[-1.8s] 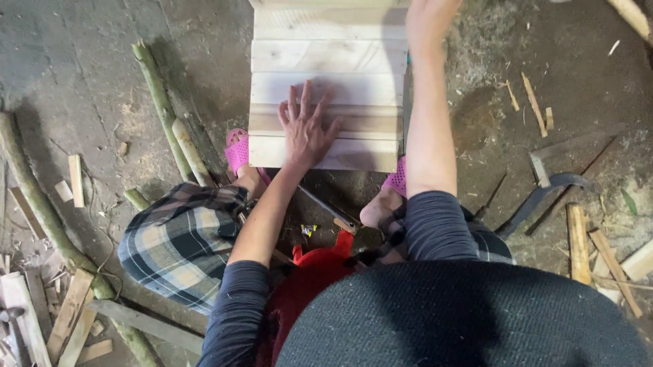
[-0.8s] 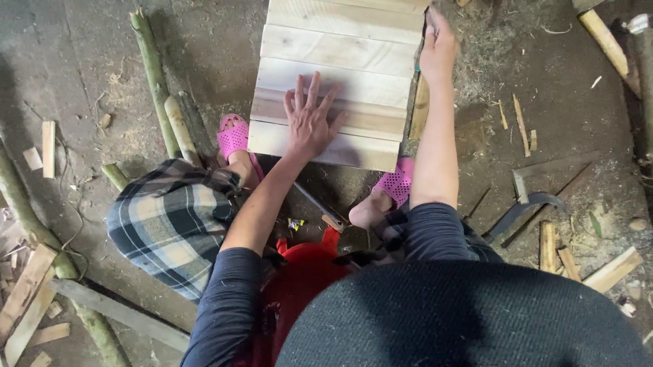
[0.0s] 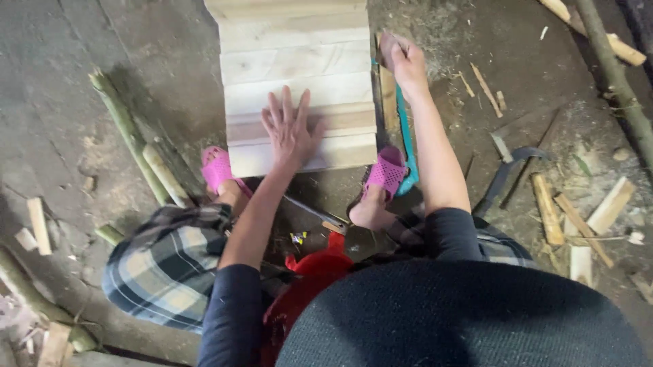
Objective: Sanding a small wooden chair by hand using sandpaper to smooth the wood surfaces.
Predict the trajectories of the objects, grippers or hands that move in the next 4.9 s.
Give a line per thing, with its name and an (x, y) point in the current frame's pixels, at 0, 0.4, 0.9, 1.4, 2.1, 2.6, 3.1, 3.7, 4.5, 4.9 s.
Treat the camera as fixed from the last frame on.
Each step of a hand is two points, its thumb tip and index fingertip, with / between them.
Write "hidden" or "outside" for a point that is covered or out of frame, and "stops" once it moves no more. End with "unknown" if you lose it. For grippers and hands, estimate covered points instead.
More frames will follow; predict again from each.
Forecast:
folded brown sandpaper: (391, 46) (383, 44) (398, 151) (388, 29) (392, 154) (392, 148) (394, 76) (385, 64) (392, 52) (377, 56)
left hand: (325, 120)/(305, 89) (332, 119)/(313, 88) (339, 116)/(321, 87) (336, 114)/(317, 86) (339, 116)/(323, 90) (334, 115)/(319, 89) (331, 112)/(313, 86) (333, 110)/(315, 83) (327, 113)/(310, 87) (321, 110)/(305, 84)
right hand: (395, 47)/(388, 34) (382, 48)/(378, 44) (404, 152)/(399, 140) (386, 27)/(383, 22) (395, 163)/(393, 143) (396, 158)/(396, 141) (399, 79)/(393, 68) (386, 67)/(384, 48) (399, 54)/(395, 39) (379, 58)/(378, 44)

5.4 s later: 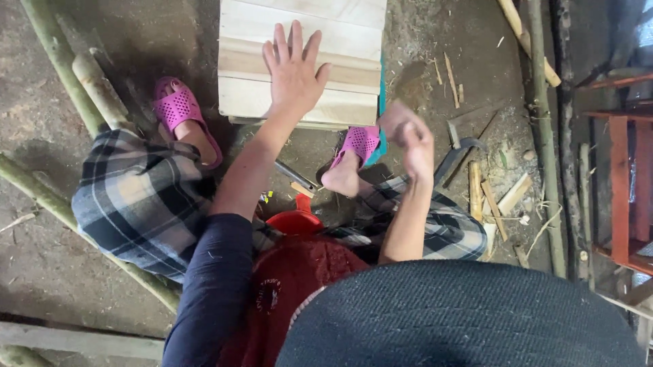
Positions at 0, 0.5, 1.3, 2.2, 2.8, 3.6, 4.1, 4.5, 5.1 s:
folded brown sandpaper: (396, 119) outside (409, 107) (399, 94) (395, 86) (405, 95) (392, 73) (392, 68) (386, 114)
left hand: (330, 62)/(313, 28) (323, 55)/(307, 21) (337, 59)/(326, 23) (337, 57)/(331, 23) (337, 55)/(325, 20) (333, 52)/(321, 18) (336, 52)/(320, 17) (317, 58)/(335, 33) (325, 65)/(350, 43)
right hand: (402, 118)/(397, 103) outside (410, 115)/(410, 99) (400, 92)/(395, 82) (395, 89)/(394, 72) (407, 95)/(399, 83) (391, 74)/(389, 60) (393, 69)/(390, 55) (390, 119)/(385, 104)

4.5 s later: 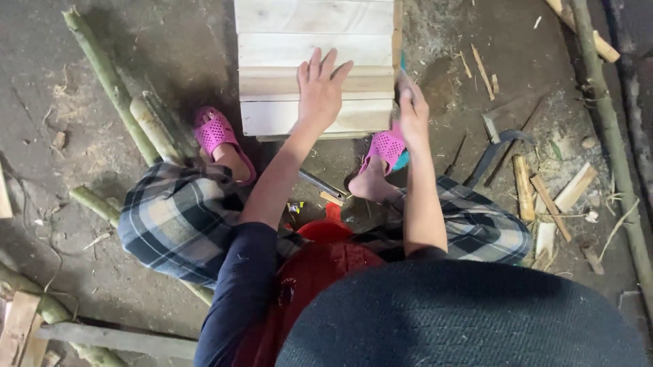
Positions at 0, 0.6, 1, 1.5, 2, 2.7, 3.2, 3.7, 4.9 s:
folded brown sandpaper: (403, 87) (400, 131) (388, 79) (391, 82) (399, 88) (366, 112) (312, 122) (290, 104) (356, 79)
left hand: (331, 86)/(347, 60) (339, 91)/(361, 68) (368, 97)/(361, 63) (368, 94)/(363, 62) (369, 94)/(359, 62) (331, 89)/(326, 62) (270, 86)/(250, 61) (260, 85)/(240, 63) (257, 85)/(241, 59)
right hand: (403, 88)/(401, 74) (403, 137)/(398, 122) (386, 90)/(387, 74) (389, 89)/(389, 72) (398, 97)/(398, 82) (362, 118)/(364, 94) (310, 131)/(300, 111) (292, 106)/(284, 87) (342, 82)/(346, 68)

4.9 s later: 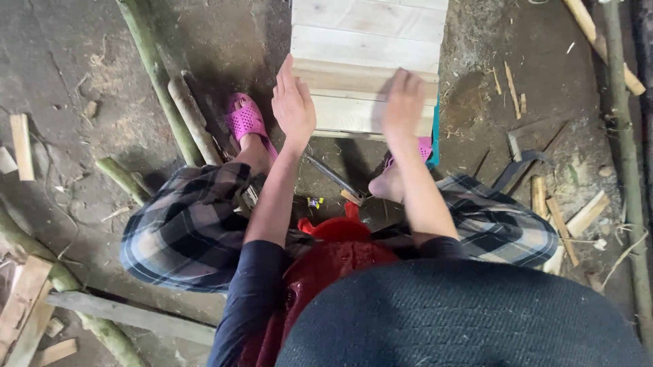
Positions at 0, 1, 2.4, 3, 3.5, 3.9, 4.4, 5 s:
folded brown sandpaper: (401, 87) (327, 41) (415, 126) (389, 124) (413, 119) (390, 133) (373, 120) (332, 128)
left hand: (300, 85)/(289, 58) (303, 82)/(288, 60) (318, 93)/(307, 69) (334, 95)/(307, 69) (316, 95)/(306, 67) (314, 94)/(305, 68) (305, 90)/(293, 73) (300, 87)/(288, 71)
right hand: (386, 88)/(392, 74) (329, 48)/(321, 28) (411, 127)/(413, 108) (381, 131)/(387, 107) (399, 125)/(408, 99) (394, 163)/(381, 126) (375, 133)/(368, 100) (333, 148)/(329, 124)

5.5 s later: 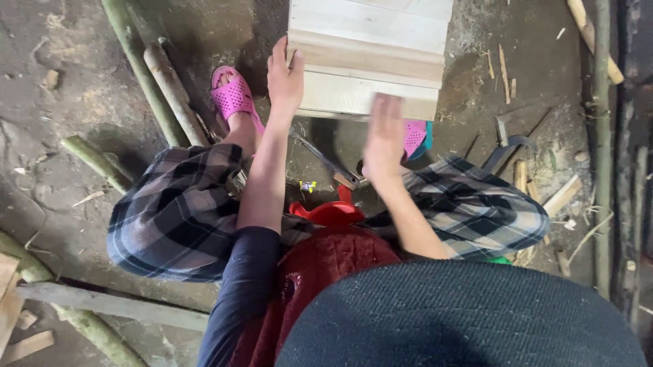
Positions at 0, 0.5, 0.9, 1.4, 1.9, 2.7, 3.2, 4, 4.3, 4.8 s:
folded brown sandpaper: (386, 108) (314, 40) (305, 98) (307, 57) outside outside (360, 34) outside outside (381, 126)
left hand: (298, 56)/(284, 37) (291, 56)/(282, 33) (288, 56)/(284, 33) (282, 59)/(277, 38) (290, 62)/(275, 38) (288, 53)/(282, 37) (292, 51)/(286, 37) (297, 47)/(290, 34) stops
right hand: (374, 130)/(378, 96) (307, 55)/(306, 25) (310, 109)/(303, 88) (303, 71)/(297, 38) outside outside (357, 38)/(354, 12) outside outside (388, 131)/(371, 110)

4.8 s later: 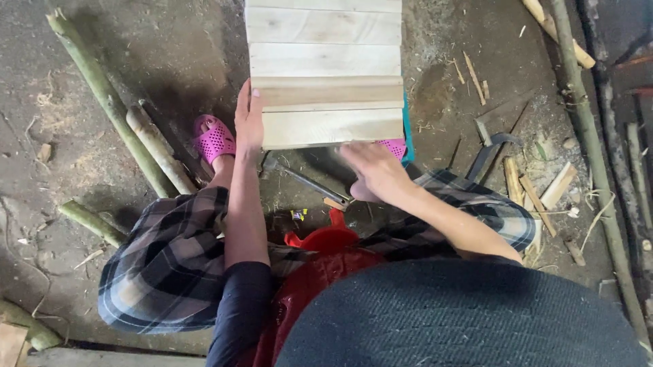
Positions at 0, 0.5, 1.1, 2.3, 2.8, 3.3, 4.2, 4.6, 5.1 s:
folded brown sandpaper: (349, 154) (374, 12) (374, 179) (358, 114) (340, 85) (361, 31) (370, 47) outside outside
left hand: (255, 90)/(250, 79) (254, 92)/(251, 81) (263, 81)/(259, 73) (299, 116)/(291, 89) (301, 114)/(291, 87) (301, 115)/(288, 86) (302, 117)/(291, 90) (298, 119)/(283, 89) (297, 122)/(281, 92)
right hand: (356, 157)/(337, 141) (372, 10)/outside (383, 190)/(369, 173) (359, 116)/(348, 96) (332, 85)/(325, 73) (355, 34)/(351, 13) (369, 55)/(360, 29) outside outside

